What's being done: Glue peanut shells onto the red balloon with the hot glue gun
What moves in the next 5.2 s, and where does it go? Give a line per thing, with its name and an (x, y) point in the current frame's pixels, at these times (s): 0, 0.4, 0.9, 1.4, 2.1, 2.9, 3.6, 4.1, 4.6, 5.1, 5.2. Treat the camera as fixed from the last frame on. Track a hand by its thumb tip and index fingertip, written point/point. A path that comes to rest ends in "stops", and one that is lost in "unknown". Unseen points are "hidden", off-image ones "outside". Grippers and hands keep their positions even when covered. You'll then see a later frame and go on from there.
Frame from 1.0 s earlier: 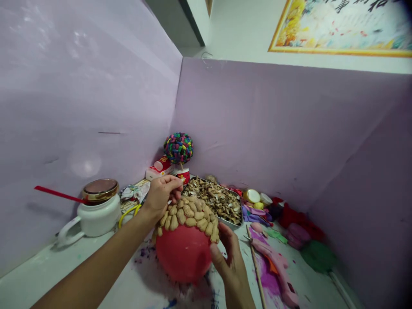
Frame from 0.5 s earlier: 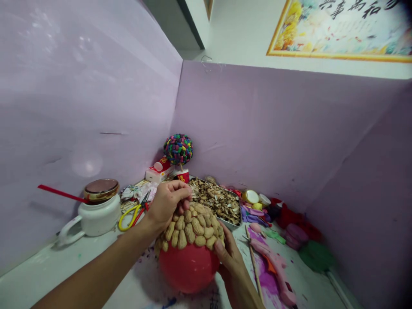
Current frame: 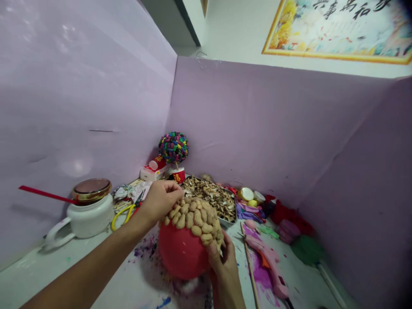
red balloon partly covered with peanut shells: (189, 238) (181, 240) (175, 242) (178, 249) (182, 250) (188, 244) (187, 243) (188, 244) (188, 244) (191, 242) (191, 242)
left hand: (182, 193)/(182, 196) (174, 188)/(173, 193) (174, 190)/(170, 195) (177, 192)/(175, 196) (185, 196)/(183, 200) (190, 198)/(189, 204) (166, 251)/(171, 259) (161, 253)/(162, 267) (162, 248)/(163, 260) (165, 241)/(169, 251) (163, 244)/(172, 250)
right hand: (211, 241)/(220, 227) (186, 263)/(216, 229) (196, 258)/(214, 232) (200, 260)/(209, 226) (197, 274)/(217, 237) (200, 261)/(219, 229) (199, 261)/(219, 232) (198, 261)/(219, 233) (197, 263)/(218, 235) (200, 260)/(220, 235) (201, 259)/(221, 235)

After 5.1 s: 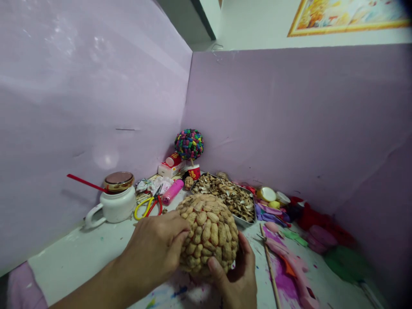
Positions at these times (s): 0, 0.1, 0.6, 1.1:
left hand: (181, 231)/(185, 241) (179, 234)/(188, 240) (190, 208)/(190, 192) (200, 218)/(197, 195)
right hand: (215, 254)/(237, 233) (217, 253)/(238, 233) (232, 248)/(239, 227) (229, 250)/(239, 229)

